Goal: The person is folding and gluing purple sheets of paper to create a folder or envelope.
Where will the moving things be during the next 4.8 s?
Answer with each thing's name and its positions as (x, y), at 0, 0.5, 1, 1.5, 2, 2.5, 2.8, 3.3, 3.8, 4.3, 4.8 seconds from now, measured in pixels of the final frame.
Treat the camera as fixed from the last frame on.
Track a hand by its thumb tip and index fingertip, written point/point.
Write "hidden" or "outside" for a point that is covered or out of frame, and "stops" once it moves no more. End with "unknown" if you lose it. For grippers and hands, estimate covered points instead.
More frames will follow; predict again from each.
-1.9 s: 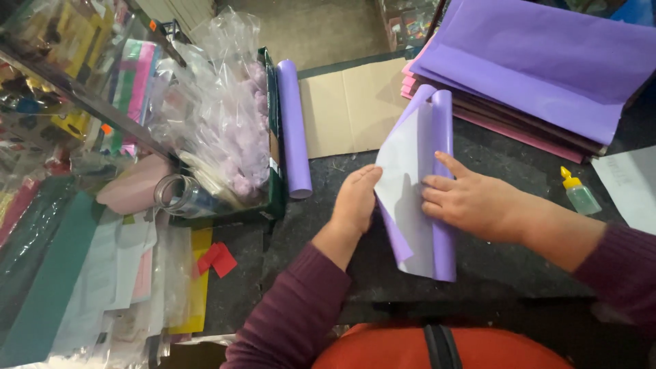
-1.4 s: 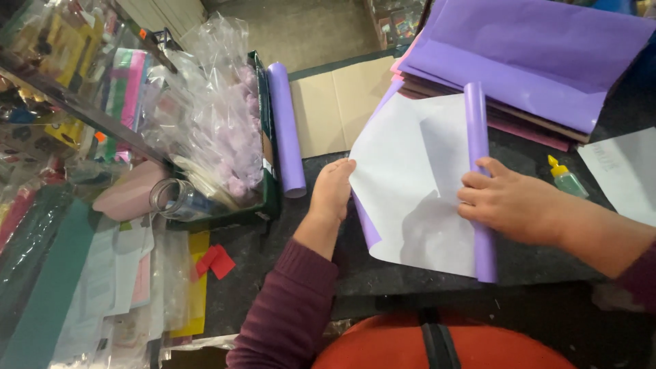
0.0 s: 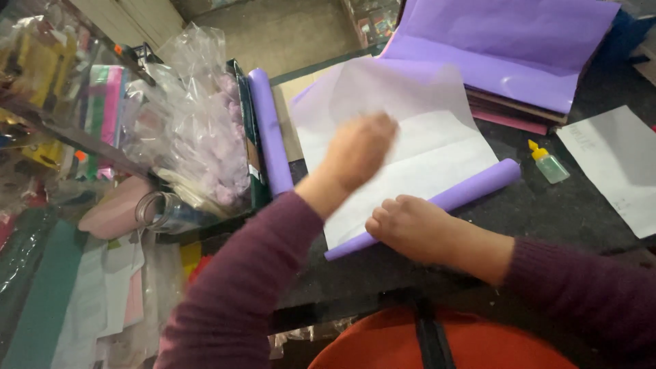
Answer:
purple paper sheet with white backing: (395, 156) (405, 176) (393, 164) (388, 159) (386, 155) (382, 152) (379, 153) (378, 151) (381, 150) stops
left hand: (387, 140)/(390, 138) (400, 200)/(401, 156) (410, 253)/(399, 240) (384, 213)/(366, 201) (366, 202)/(347, 185) (361, 195)/(339, 187) (354, 195)/(328, 186) (428, 224)/(405, 176) (428, 224)/(413, 176) (429, 223)/(414, 174) (390, 177)/(375, 161)
right hand: (387, 238)/(384, 230) (445, 275)/(433, 261) (448, 245)/(446, 230) (479, 186)/(492, 180) (472, 142)/(477, 134) (459, 140)/(475, 126) (457, 144)/(473, 130) (456, 142)/(472, 130) (457, 142)/(473, 128) (418, 182)/(422, 164) (415, 201)/(417, 158)

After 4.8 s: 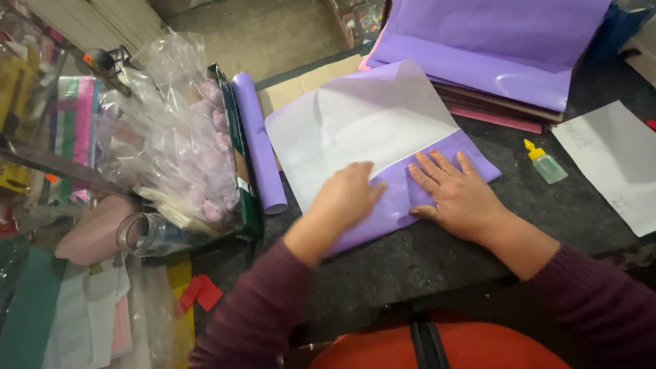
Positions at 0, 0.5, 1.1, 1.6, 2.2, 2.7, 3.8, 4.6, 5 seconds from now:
purple paper sheet with white backing: (375, 154) (377, 154) (380, 158) (378, 156) (378, 157) (378, 157) (378, 157) (376, 159) (379, 172)
left hand: (387, 187)/(370, 170) (377, 186)/(370, 181) (328, 208)/(328, 187) (318, 209)/(313, 193) (313, 205)/(310, 194) (314, 207)/(311, 196) (455, 227)/(433, 189) (376, 250)/(328, 208) (366, 257)/(321, 214)
right hand: (414, 210)/(414, 165) (412, 216)/(415, 167) (410, 216)/(414, 166) (410, 216)/(414, 167) (410, 217)/(414, 166) (418, 203)/(421, 163) (445, 210)/(462, 161) (438, 210)/(465, 161) (442, 243)/(462, 194)

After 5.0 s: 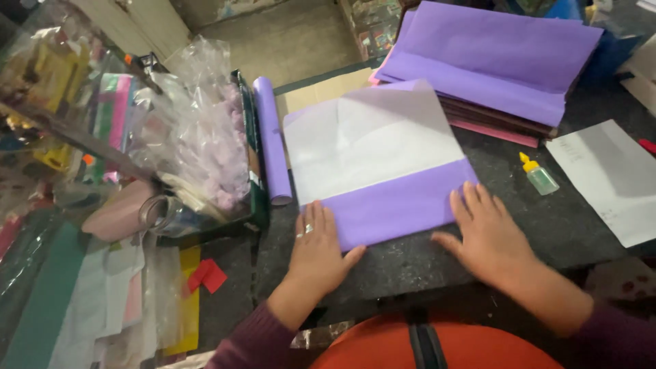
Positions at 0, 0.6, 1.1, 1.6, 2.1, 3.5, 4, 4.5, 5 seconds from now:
purple paper sheet with white backing: (379, 166) (374, 178) (385, 198) (384, 195) (383, 178) (381, 189) stops
left hand: (363, 245)/(323, 203) (402, 241)/(382, 195) (405, 240)/(379, 189) (406, 243)/(380, 187) (405, 245)/(381, 189) (404, 234)/(391, 194) (417, 169)/(418, 163) (381, 174)/(385, 177) (347, 185)/(354, 191)
right hand: (435, 236)/(456, 191) (455, 232)/(459, 205) (462, 201)/(466, 177) (458, 164)/(464, 145) (452, 105)/(451, 67) (446, 168)/(449, 155) (451, 165)/(455, 149) (456, 164)/(454, 156) (456, 171)/(456, 161)

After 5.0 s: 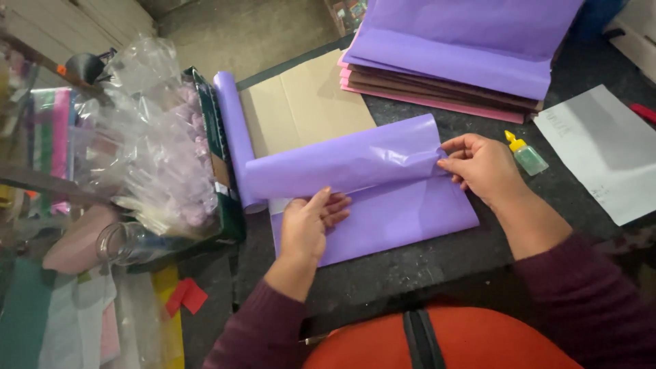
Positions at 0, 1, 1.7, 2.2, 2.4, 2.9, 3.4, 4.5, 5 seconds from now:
left hand: (325, 188)/(334, 193) (441, 217)/(426, 165) (443, 215)/(431, 165) (445, 212)/(433, 164) (444, 212)/(433, 166) (445, 214)/(436, 170) (447, 213)/(439, 178) (442, 215)/(429, 175) (344, 220)/(345, 222)
right hand: (440, 163)/(440, 151) (450, 156)/(454, 141) (459, 196)/(464, 177) (456, 196)/(460, 176) (457, 195)/(461, 175) (414, 166)/(415, 145) (395, 165)/(410, 131) (390, 159)/(404, 120) (382, 171)/(396, 121)

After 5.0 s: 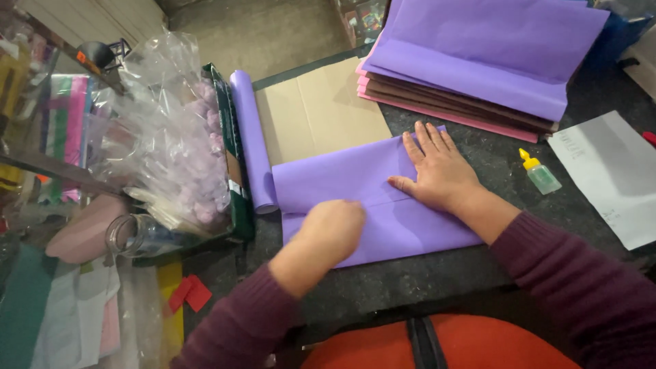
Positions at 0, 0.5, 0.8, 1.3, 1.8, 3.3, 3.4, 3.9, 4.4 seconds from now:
left hand: (351, 227)/(351, 229) (445, 180)/(422, 143) (421, 178)/(385, 141) (393, 199)/(354, 157) (346, 194)/(297, 162) (324, 231)/(315, 197) (335, 250)/(327, 208) (414, 334)/(436, 298) (390, 213)/(389, 180)
right hand: (391, 180)/(408, 132) (411, 176)/(408, 137) (411, 173)/(409, 135) (390, 190)/(410, 135) (388, 191)/(409, 136) (390, 192)/(409, 136) (391, 192)/(410, 136) (393, 189)/(412, 134) (420, 180)/(424, 141)

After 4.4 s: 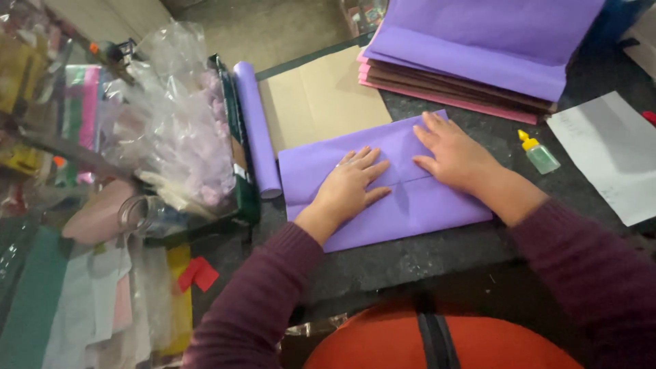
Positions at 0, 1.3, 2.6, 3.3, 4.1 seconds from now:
left hand: (389, 194)/(388, 162) (383, 191)/(380, 165) (374, 181)/(377, 163) (371, 176)/(371, 171) (372, 173)/(370, 171)
right hand: (418, 161)/(421, 123) (443, 171)/(438, 157) (426, 115)/(428, 108) (375, 172)/(372, 161) (420, 133)/(408, 119)

